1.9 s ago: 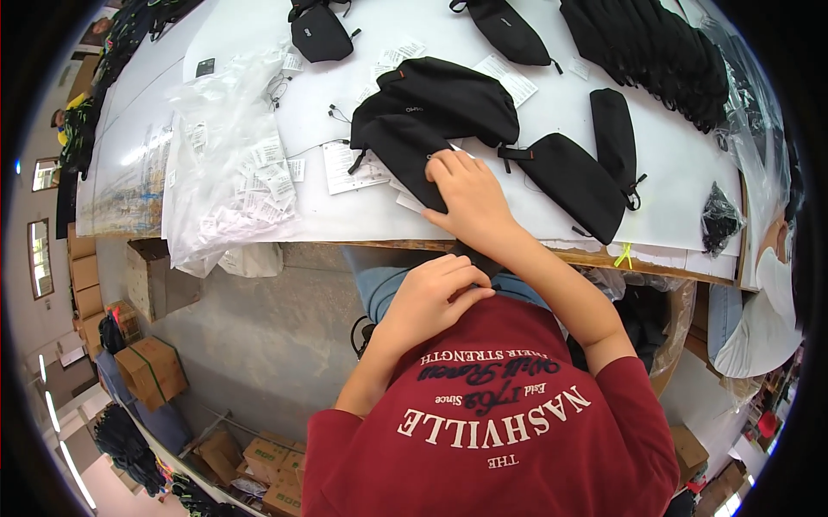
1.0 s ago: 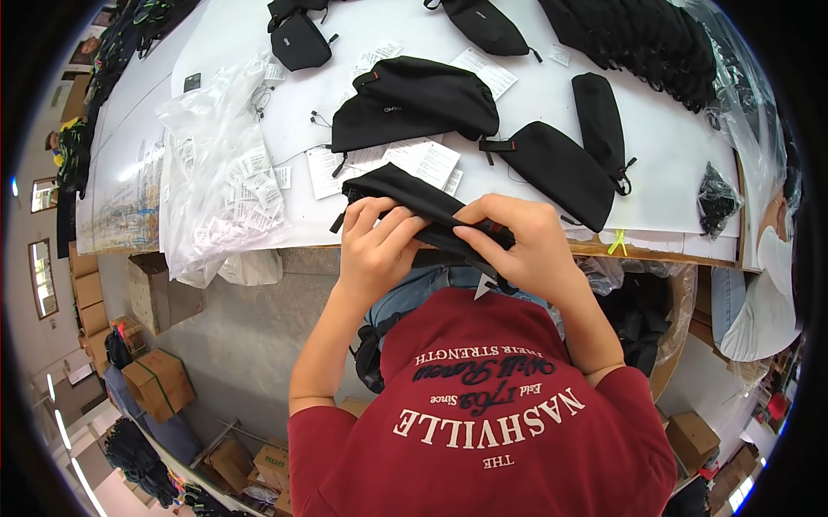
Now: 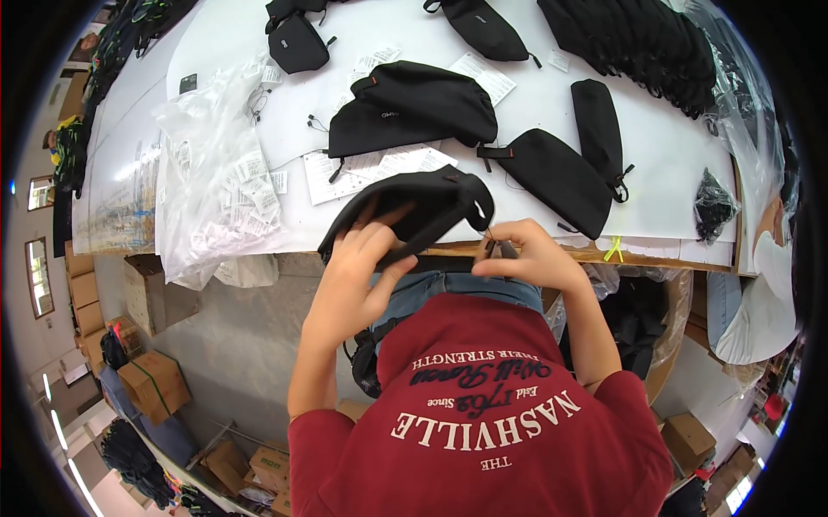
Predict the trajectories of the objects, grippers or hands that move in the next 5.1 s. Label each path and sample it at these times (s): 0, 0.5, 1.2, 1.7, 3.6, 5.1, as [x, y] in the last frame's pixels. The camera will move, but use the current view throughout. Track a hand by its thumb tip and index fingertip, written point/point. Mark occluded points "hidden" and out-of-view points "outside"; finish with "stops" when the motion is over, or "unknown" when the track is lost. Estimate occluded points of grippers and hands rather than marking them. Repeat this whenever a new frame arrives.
black zip pouch: [408, 213] [358, 235] [435, 299] [440, 260] [394, 199] [401, 194]
black and white hang tag: [493, 249] [536, 213] [498, 176] [443, 266] hidden hidden
left hand: [405, 267]/[397, 253] [356, 255]/[344, 248] [424, 332]/[410, 322] [441, 296]/[435, 277] [360, 196]/[381, 177] [383, 174]/[405, 162]
right hand: [476, 284]/[477, 246] [541, 236]/[535, 204] [510, 165]/[506, 180] [462, 271]/[474, 264] [485, 225]/[483, 214] [440, 279]/[461, 269]

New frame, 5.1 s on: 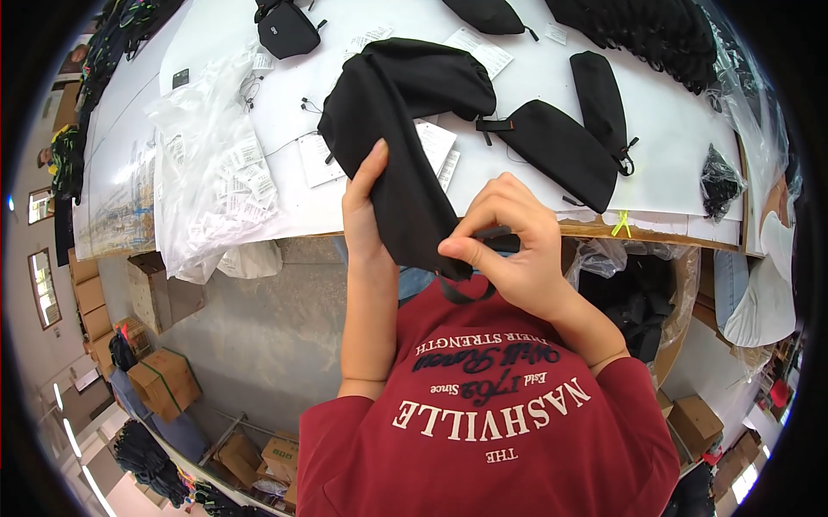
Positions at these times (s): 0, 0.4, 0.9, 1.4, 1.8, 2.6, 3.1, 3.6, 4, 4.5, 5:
black zip pouch: [395, 168] [395, 166] [447, 181] [611, 84] [593, 76] stops
black zip pouch: [561, 151] [561, 151] [561, 151] [561, 151] [555, 147] [616, 161] [596, 157] stops
black and white hang tag: [435, 145] [435, 145] [435, 145] [435, 145] [435, 145] [435, 145] [435, 145] [405, 151] [396, 171] [405, 207] [412, 220]
thin black tag string: hidden hidden hidden hidden hidden [514, 133] [510, 130] [525, 109] [507, 160] [476, 173] [456, 196]
left hand: [375, 149]/[398, 135] [375, 142]/[399, 134] [387, 186]/[344, 154] [455, 301]/[463, 266] outside outside [392, 166]/[363, 148] [390, 173]/[361, 145] [383, 183]/[368, 177] [411, 210]/[407, 180] [429, 211]/[424, 198]
right hand: [438, 254]/[461, 243] [444, 262]/[462, 246] [494, 214]/[481, 163] [639, 130]/[648, 112] [584, 152]/[585, 128] [557, 110]/[560, 100] [524, 126]/[530, 121] [555, 91]/[557, 96] [509, 138]/[511, 137] [478, 179]/[479, 176] [460, 201]/[468, 194]

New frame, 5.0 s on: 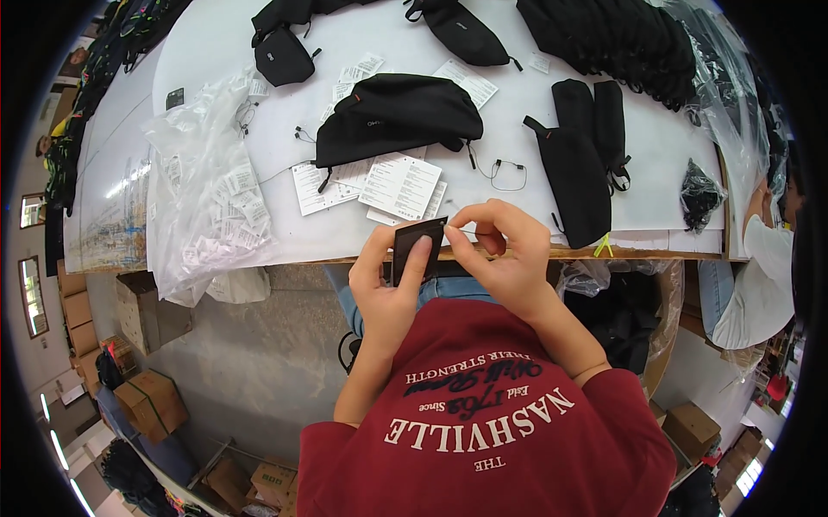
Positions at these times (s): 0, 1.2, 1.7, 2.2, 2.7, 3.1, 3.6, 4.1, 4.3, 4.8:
black zip pouch: [420, 106] [420, 106] [411, 111] [443, 157] [445, 158] [447, 160] [447, 160] [454, 166] [464, 183] [482, 187]
black and white hang tag: [418, 249] [428, 291] [433, 266] [452, 244] [471, 222] [489, 204] [486, 204] [500, 231] [540, 261] hidden
thin black tag string: [449, 226] [441, 251] [447, 232] [464, 206] [434, 216] [468, 230] [470, 235] [480, 253] hidden hidden
left hand: [423, 240]/[418, 227] [427, 256]/[431, 251] [349, 121]/[332, 112] [438, 226]/[438, 212] [401, 208]/[397, 202] [449, 236]/[446, 230] [458, 241]/[452, 239] [472, 259]/[464, 255] [503, 282]/[497, 274] [526, 325]/[525, 319]
right hand: [452, 231]/[460, 224] [450, 256]/[451, 249] [450, 252]/[448, 253] [461, 230]/[460, 222] [476, 225]/[482, 215] [486, 217]/[478, 205] [480, 224]/[470, 210] [499, 220]/[488, 207] [494, 205]/[485, 212] [509, 182]/[484, 184]

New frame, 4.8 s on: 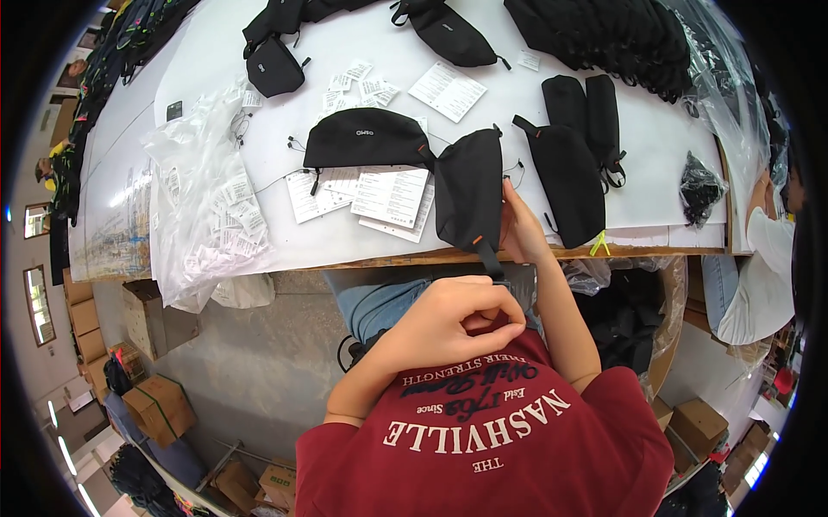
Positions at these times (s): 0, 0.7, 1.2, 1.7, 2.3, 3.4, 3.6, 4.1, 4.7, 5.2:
black zip pouch: [470, 190] [477, 246] [456, 250] [445, 202] [396, 210] [473, 268] [468, 289] [471, 239] [438, 183] [415, 231]
black and white hang tag: hidden hidden hidden [495, 238] [563, 191] [457, 259] hidden hidden hidden [424, 231]
small white sachet: hidden hidden hidden hidden hidden hidden [385, 91] [366, 84] hidden hidden
left hand: [515, 329]/[514, 322] [440, 259]/[445, 248] [428, 264]/[438, 250] [442, 247]/[423, 244] [391, 250]/[372, 249] [451, 294]/[458, 278] [447, 295]/[447, 283] [377, 96]/[369, 84] [454, 218]/[463, 176] [451, 275]/[473, 229]
right hand: [501, 182]/[476, 185] [491, 238]/[509, 238] [506, 228]/[483, 224] [475, 237]/[478, 203] [551, 197]/[551, 187] [465, 279]/[483, 267] [479, 303]/[492, 290] [507, 276]/[518, 265] [507, 227]/[516, 212] [515, 271]/[505, 243]

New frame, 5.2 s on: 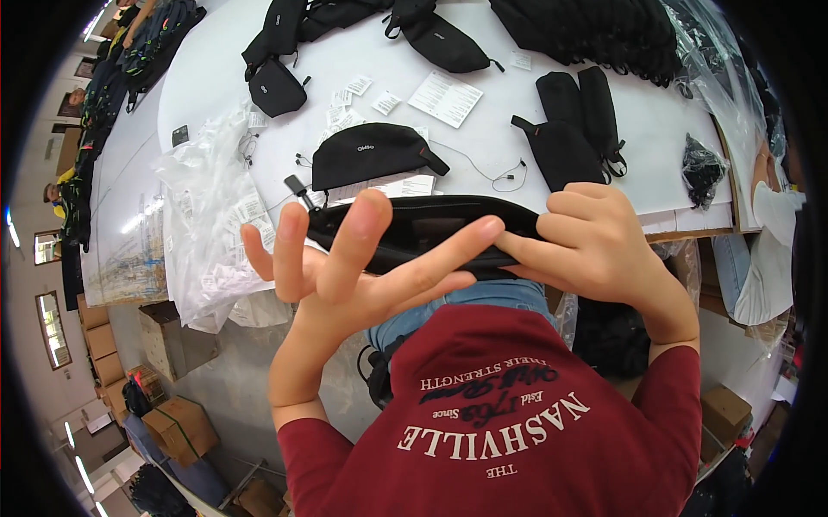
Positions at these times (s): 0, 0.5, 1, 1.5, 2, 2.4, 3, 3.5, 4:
black zip pouch: [424, 233] [418, 240] [382, 213] [457, 237] [438, 219] [399, 194] [476, 203] [636, 107] [628, 118]
left hand: [462, 273]/[479, 225] [418, 239]/[484, 214] [355, 234]/[405, 204] [461, 249]/[454, 209] [435, 213]/[445, 192] [375, 168]/[398, 171] [419, 228]/[381, 164] [422, 199]/[422, 184] [408, 208]/[367, 186]
right hand: [524, 265]/[511, 238] [541, 254]/[526, 239] [451, 276]/[454, 246] [500, 178]/[494, 144] [482, 230]/[490, 216] [462, 292]/[460, 268] [524, 231]/[509, 196] [655, 141]/[666, 129] [530, 174]/[531, 168]

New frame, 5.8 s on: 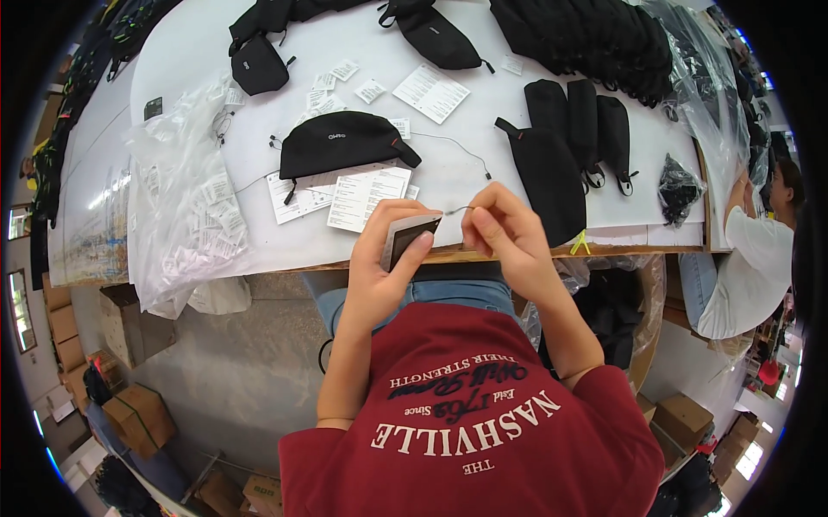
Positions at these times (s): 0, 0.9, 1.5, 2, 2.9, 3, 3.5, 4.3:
black zip pouch: [339, 143] [339, 143] [339, 143] [344, 150] [351, 172] stops
black and white hang tag: [411, 242] [427, 261] [435, 218] [444, 211] [425, 247] [418, 247] [433, 231] [416, 228]
thin black tag string: [457, 211] [453, 227] [463, 244] [433, 188] [394, 223] [394, 225] [411, 215] hidden
left hand: [427, 235]/[428, 215] [430, 236]/[438, 227] [424, 189]/[424, 181] [385, 181]/[380, 177] [372, 214]/[371, 211] [374, 215]/[374, 212] [405, 218]/[405, 223] [425, 251]/[416, 250]
right hand: [469, 218]/[462, 221] [453, 236]/[459, 229] [452, 226]/[452, 232] [440, 203]/[437, 204] [424, 215]/[423, 208] [415, 234]/[417, 227] [424, 214]/[423, 215] [389, 207]/[389, 197]

